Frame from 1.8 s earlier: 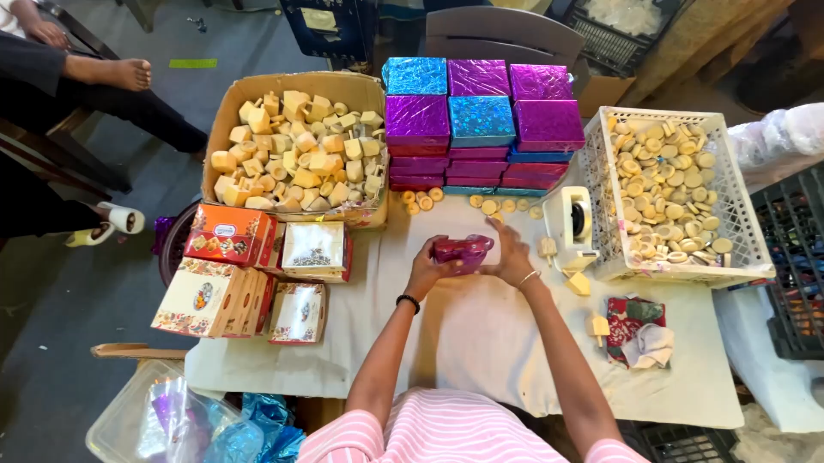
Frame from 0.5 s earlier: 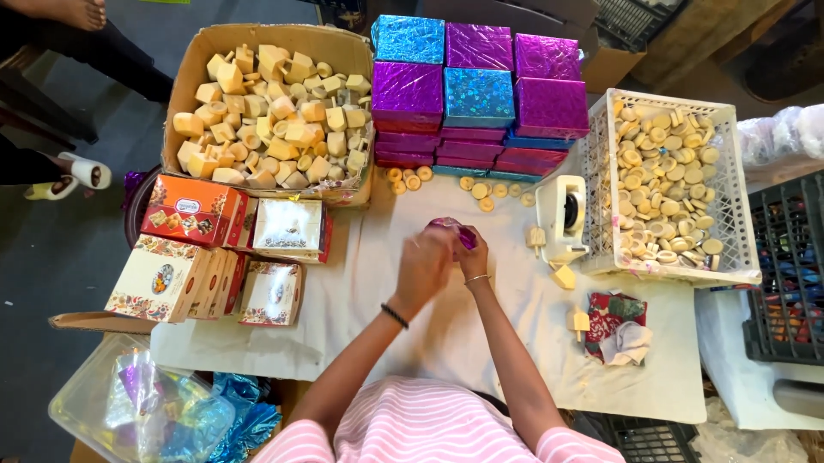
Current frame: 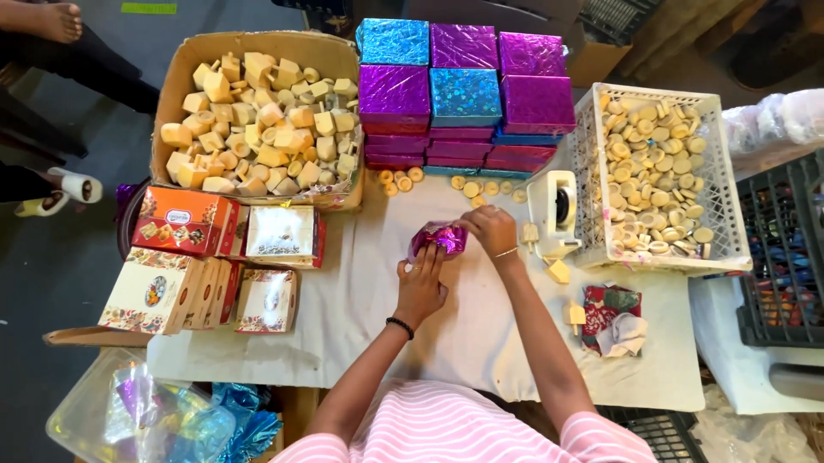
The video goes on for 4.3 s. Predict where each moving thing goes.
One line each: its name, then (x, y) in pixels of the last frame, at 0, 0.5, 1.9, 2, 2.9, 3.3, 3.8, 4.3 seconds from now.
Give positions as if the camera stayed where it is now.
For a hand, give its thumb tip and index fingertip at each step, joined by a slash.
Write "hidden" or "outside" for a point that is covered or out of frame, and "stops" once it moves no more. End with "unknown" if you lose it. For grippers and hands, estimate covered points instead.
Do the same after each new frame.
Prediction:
left hand: (439, 283)/(441, 248) (443, 276)/(447, 241) (438, 274)/(443, 243) (439, 274)/(442, 241) (424, 244)/(413, 236) (434, 247)/(431, 243) (425, 243)/(420, 226) (431, 241)/(429, 237)
right hand: (459, 222)/(466, 219) (462, 224)/(467, 219) (457, 234)/(467, 211) (453, 235)/(461, 212) (450, 242)/(441, 234) (452, 241)/(444, 235) (448, 243)/(452, 218) (460, 243)/(452, 233)

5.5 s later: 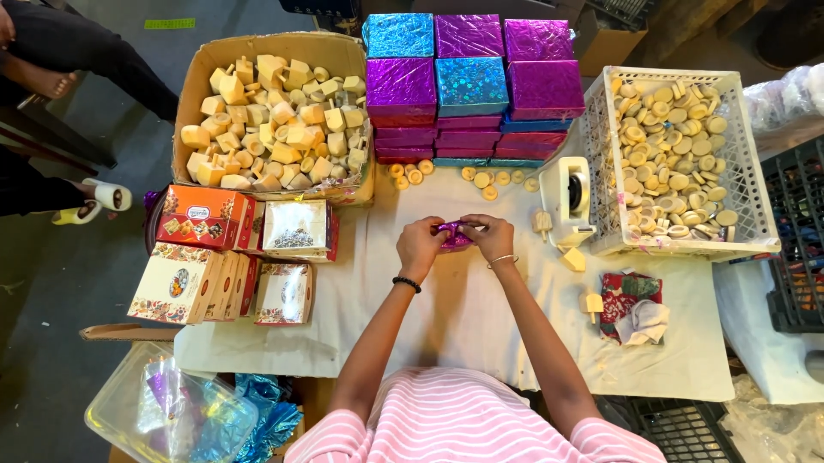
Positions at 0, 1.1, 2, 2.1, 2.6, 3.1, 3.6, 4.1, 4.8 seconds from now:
left hand: (448, 231)/(442, 221) (451, 246)/(447, 235) (448, 239)/(442, 236) (449, 243)/(443, 237) (444, 244)/(445, 237) (451, 246)/(443, 252) (439, 239)/(439, 243) (438, 239)/(441, 245) (447, 237)/(449, 238)
right hand: (463, 228)/(464, 218) (467, 241)/(466, 236) (451, 240)/(455, 232) (453, 240)/(456, 232) (490, 247)/(487, 224) (590, 224)/(583, 220) (577, 221)/(579, 227) (580, 232)/(584, 238) (468, 260)/(474, 256)

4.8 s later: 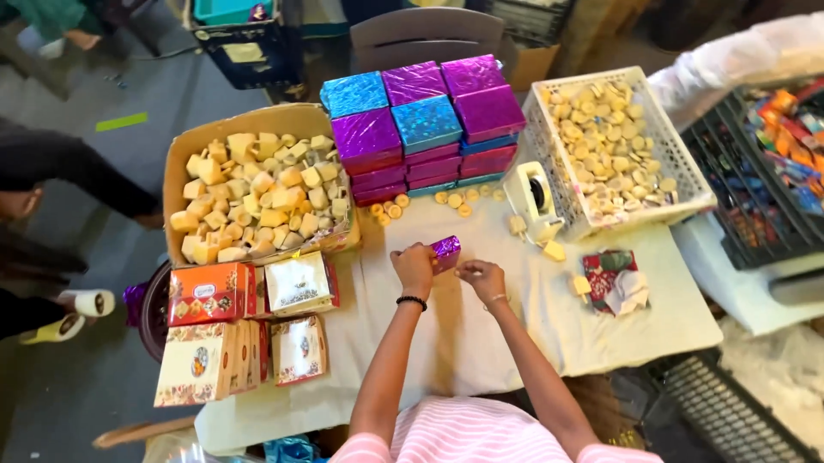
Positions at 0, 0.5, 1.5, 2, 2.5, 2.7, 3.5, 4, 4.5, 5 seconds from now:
purple foil-wrapped box: (438, 253) (431, 248) (434, 236) (350, 101) (320, 103) (308, 110) (345, 80) (353, 73) (357, 86) (357, 86)
left hand: (432, 255)/(433, 256) (428, 257)/(427, 254) (444, 229)/(440, 210) (410, 90)/(392, 60) (361, 109)/(328, 91) (329, 108)/(299, 87) (382, 91)/(369, 75) (370, 75)/(341, 68) (418, 458)/(407, 444) outside
right hand: (455, 272)/(459, 268) (432, 251)/(451, 261) (451, 288)/(444, 290) (455, 286)/(451, 292) (454, 288)/(449, 295) (451, 288)/(448, 295) (451, 283)/(449, 292) (446, 281)/(443, 290) (446, 286)/(446, 292) (442, 290)/(440, 294)

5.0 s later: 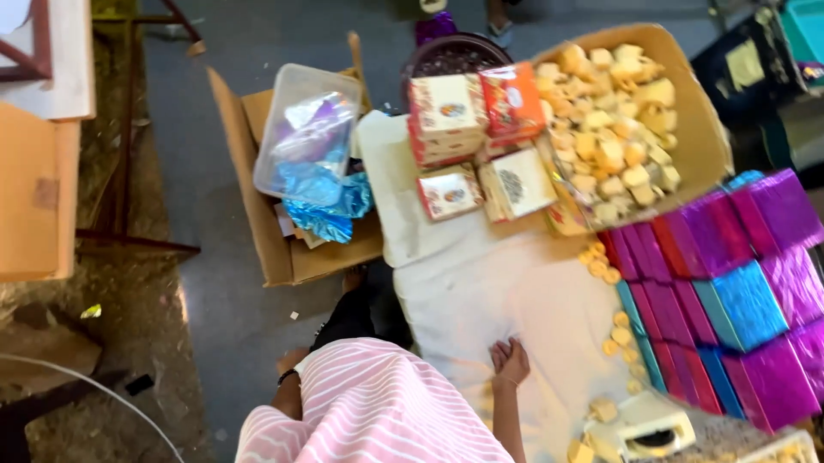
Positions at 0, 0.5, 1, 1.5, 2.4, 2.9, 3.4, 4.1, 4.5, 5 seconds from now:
blue and silver foil sheet: (337, 208) (337, 208) (340, 198) (403, 187) (587, 355) (642, 441) (640, 405) outside outside outside
left hand: (325, 338)/(325, 326) (325, 249)/(324, 242) (329, 203)/(343, 195) (338, 189)/(350, 182) (538, 309)/(535, 303) (593, 371)/(601, 349) (609, 353)/(615, 322) (578, 451)/(614, 439) (586, 460)/(616, 449) (599, 429)/(609, 421)
right hand: (518, 340)/(511, 338) (449, 282)/(445, 282) (358, 216)/(357, 210) (430, 221)/(430, 215) (592, 403)/(590, 402) outside outside outside outside outside

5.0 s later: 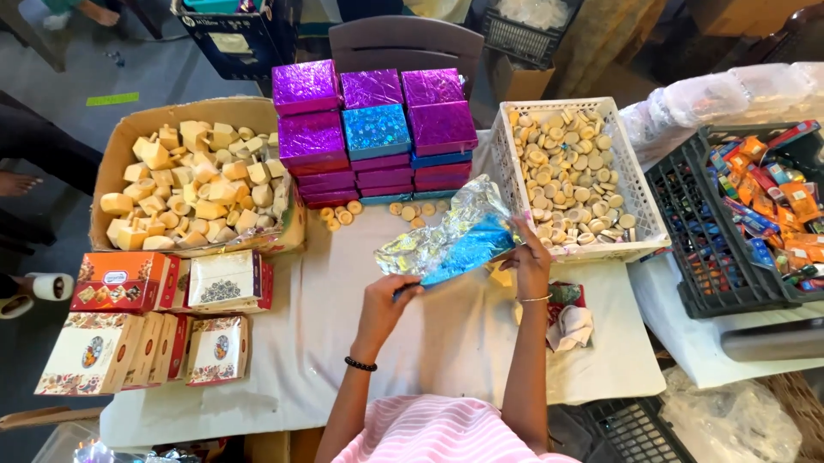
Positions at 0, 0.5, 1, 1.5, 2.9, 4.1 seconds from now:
blue and silver foil sheet: (453, 239) (452, 244) (450, 264) (440, 268) (408, 231) (487, 224)
left hand: (422, 292)/(418, 280) (390, 277)/(391, 269) (384, 269)/(382, 265) (369, 267)/(365, 264) (367, 261)/(357, 253) (240, 293)/(241, 288)
right hand: (517, 249)/(516, 219) (533, 232)/(534, 224) (529, 238)/(528, 238) (517, 243)/(520, 239) (442, 240)/(445, 221) (531, 233)/(548, 215)

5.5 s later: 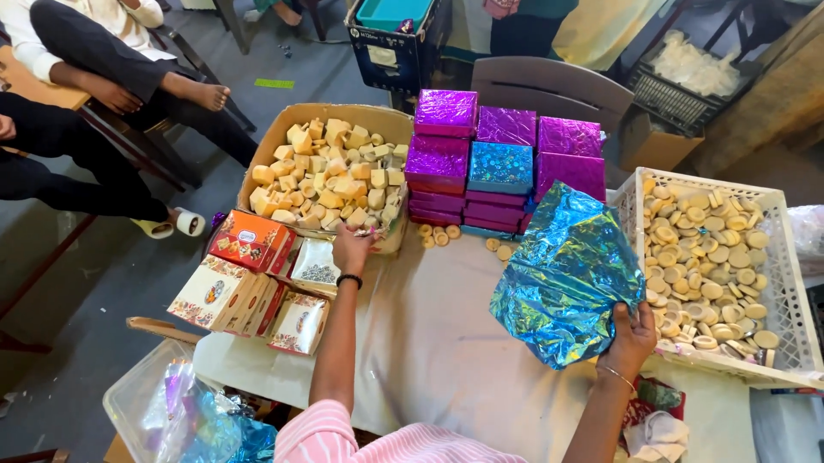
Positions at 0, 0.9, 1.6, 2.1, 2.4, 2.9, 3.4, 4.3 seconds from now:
blue and silver foil sheet: (569, 277) (518, 301) (475, 273) (490, 283) (483, 307) (489, 319) (485, 310) (468, 283)
left hand: (378, 235)/(350, 232) (479, 301)/(483, 286) (436, 277)/(437, 266) (467, 288)/(449, 244) (493, 311)/(498, 302) (487, 311)/(487, 306) (491, 312)/(489, 304) (455, 304)/(462, 295)
right hand: (619, 304)/(632, 291) (573, 319)/(583, 305) (544, 312)/(559, 283) (535, 312)/(538, 281) (518, 319)/(521, 303) (522, 313)/(529, 309) (505, 309)/(523, 302) (473, 309)/(481, 305)

